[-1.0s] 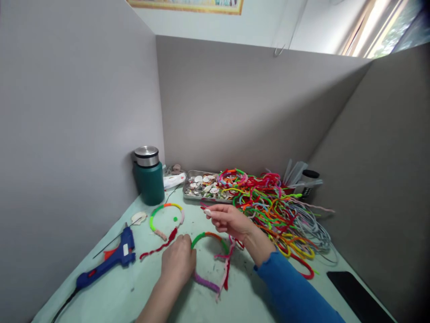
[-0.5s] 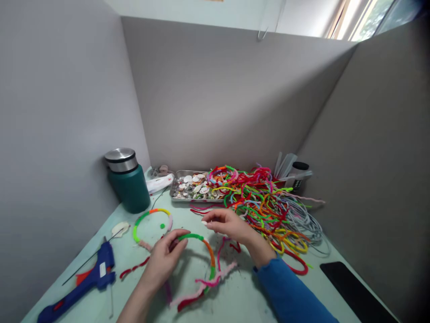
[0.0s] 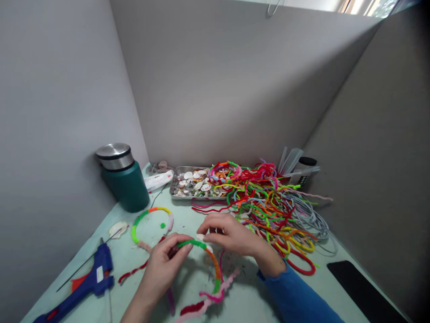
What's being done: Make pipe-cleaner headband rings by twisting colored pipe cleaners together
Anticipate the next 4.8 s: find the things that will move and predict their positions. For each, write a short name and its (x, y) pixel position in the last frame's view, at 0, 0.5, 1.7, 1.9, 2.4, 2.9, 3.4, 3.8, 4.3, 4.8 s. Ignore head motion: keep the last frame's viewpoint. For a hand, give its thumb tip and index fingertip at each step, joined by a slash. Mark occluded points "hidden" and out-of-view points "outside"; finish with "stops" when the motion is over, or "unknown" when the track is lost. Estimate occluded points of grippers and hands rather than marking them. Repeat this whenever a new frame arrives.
green, orange and purple pipe-cleaner headband: (205, 247) (206, 249) (202, 246) (199, 243) (193, 236) (195, 236) (184, 238) (181, 238) (192, 234) (193, 236)
small white shell piece: (201, 237) (201, 239) (194, 239) (192, 237) (189, 235) (187, 233) hidden hidden hidden (184, 237)
left hand: (191, 244)/(193, 243) (192, 245)/(195, 243) (190, 243)/(190, 236) (189, 242)/(191, 233) (184, 237)/(182, 228) (185, 239)/(185, 233) (186, 239)/(186, 231) (185, 239)/(187, 233) (186, 238)/(182, 225) (187, 239)/(185, 235)
right hand: (203, 238)/(200, 238) (205, 241)/(199, 241) (199, 241)/(193, 241) (197, 242)/(192, 240) (191, 241)/(190, 240) (190, 238)/(187, 235) (191, 231)/(189, 234) (189, 235)/(190, 238) (194, 236)/(190, 236) (192, 238)/(187, 237)

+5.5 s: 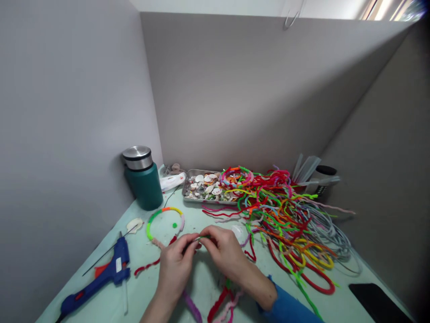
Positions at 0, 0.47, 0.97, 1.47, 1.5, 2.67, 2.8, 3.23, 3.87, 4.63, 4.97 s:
green, orange and purple pipe-cleaner headband: (201, 239) (201, 238) (203, 233) (200, 238) (201, 238) (192, 232) (197, 235) (198, 237) (193, 232) (195, 235) (197, 237)
left hand: (196, 241)/(200, 237) (199, 242)/(196, 229) (195, 236)/(194, 237) (188, 238)/(192, 240) (188, 238)/(192, 240) (184, 232)/(186, 241) (190, 232)/(192, 241) (191, 235)/(194, 243) (187, 233)/(188, 236) unknown
right hand: (204, 239)/(199, 240) (206, 238)/(201, 236) (214, 219)/(208, 228) (195, 252)/(194, 251) (195, 252)/(194, 251) (211, 224)/(200, 231) (205, 235)/(201, 236) (205, 235)/(203, 239) (207, 231)/(204, 238) (206, 235)/(203, 241) (206, 236)/(202, 242)

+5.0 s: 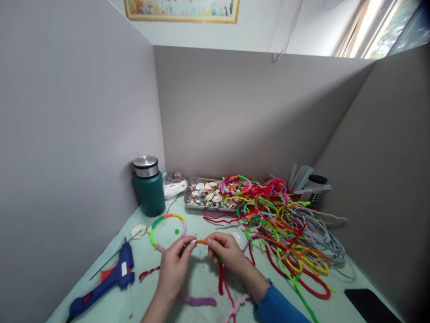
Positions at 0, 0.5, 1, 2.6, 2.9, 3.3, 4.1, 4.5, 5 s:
green, orange and purple pipe-cleaner headband: (200, 241) (198, 243) (200, 244) (208, 240) (208, 241) (209, 241) (212, 249) stops
red pipe cleaner: (220, 222) (220, 222) (220, 222) (220, 222) (220, 222) (220, 222) (223, 228) (217, 239) (219, 239)
left hand: (195, 243)/(196, 239) (196, 246)/(197, 239) (198, 246)/(198, 238) (204, 241)/(202, 244) (202, 239)/(201, 243) (193, 231)/(203, 238) (209, 248)/(207, 249) (205, 241)/(205, 237) (203, 239)/(203, 254)
right hand: (208, 240)/(204, 247) (207, 240)/(204, 248) (207, 241)/(206, 250) (219, 243)/(215, 249) (233, 236)/(228, 237) (225, 245)/(220, 246) (228, 230)/(223, 227) (221, 243)/(216, 240) (223, 244)/(219, 242)

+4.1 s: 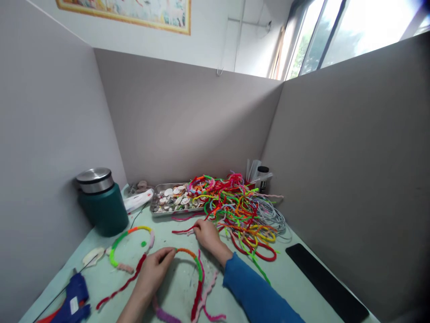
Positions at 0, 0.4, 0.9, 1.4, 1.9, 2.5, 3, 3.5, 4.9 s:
red pipe cleaner: (193, 228) (187, 240) (187, 239) (189, 232) (191, 225) (197, 205) (183, 211) (183, 210) (161, 224)
left hand: (177, 250)/(177, 252) (173, 245)/(174, 242) (170, 243)/(172, 258) (173, 246)/(175, 246) (173, 246)/(174, 258) (175, 247)/(179, 257) (175, 245)/(176, 263) (179, 251)/(178, 259) (179, 255)/(177, 262)
right hand: (197, 228)/(193, 227) (189, 242)/(184, 240) (189, 242)/(186, 241) (185, 244)/(180, 236) (185, 244)/(180, 241) (189, 228)/(188, 236) (180, 229)/(182, 238) (180, 230)/(181, 239) (177, 246)/(175, 247)

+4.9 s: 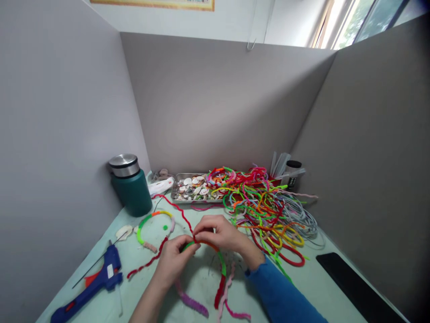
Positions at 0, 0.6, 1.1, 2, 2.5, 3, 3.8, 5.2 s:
green, orange and purple pipe-cleaner headband: (202, 242) (201, 245) (204, 246) (198, 237) (195, 235) (193, 234) (192, 232) (191, 228)
red pipe cleaner: (181, 212) (173, 217) (196, 214) (209, 209) (205, 208) (198, 209) (206, 210) (202, 214)
left hand: (199, 243)/(196, 250) (198, 246)/(202, 248) (198, 247)/(201, 250) (195, 240)/(195, 239) (193, 236)/(195, 237) (190, 233)/(189, 237) (187, 231)/(190, 234) (182, 232)/(182, 232)
right hand: (197, 236)/(195, 236) (191, 240)/(193, 239) (197, 237)/(199, 235) (196, 231)/(195, 239) (196, 231)/(200, 237) (193, 232)/(200, 237) (196, 227)/(203, 233) (202, 216)/(201, 226)

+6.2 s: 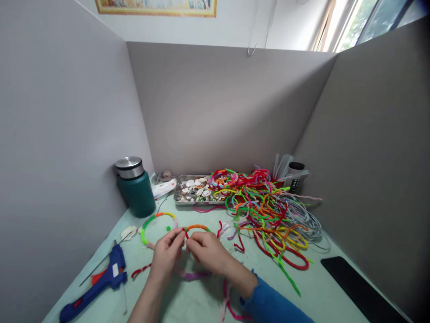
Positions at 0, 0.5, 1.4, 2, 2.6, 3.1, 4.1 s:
green, orange and purple pipe-cleaner headband: (192, 227) (193, 227) (212, 235) (202, 233) (204, 234) (203, 231) (209, 238)
red pipe cleaner: (215, 237) (190, 237) (209, 224) (208, 209) (204, 219) (199, 223) (204, 224)
left hand: (186, 232)/(186, 230) (189, 235)/(189, 229) (210, 238)/(213, 239) (196, 229)/(193, 242) (199, 230)/(195, 245) (197, 229)/(199, 236) (202, 234)/(205, 246)
right hand: (188, 241)/(190, 254) (189, 243)/(190, 252) (211, 215)/(212, 219) (216, 209)/(214, 213) (205, 225)/(207, 227) (199, 226)/(201, 227) (203, 223)/(200, 220)

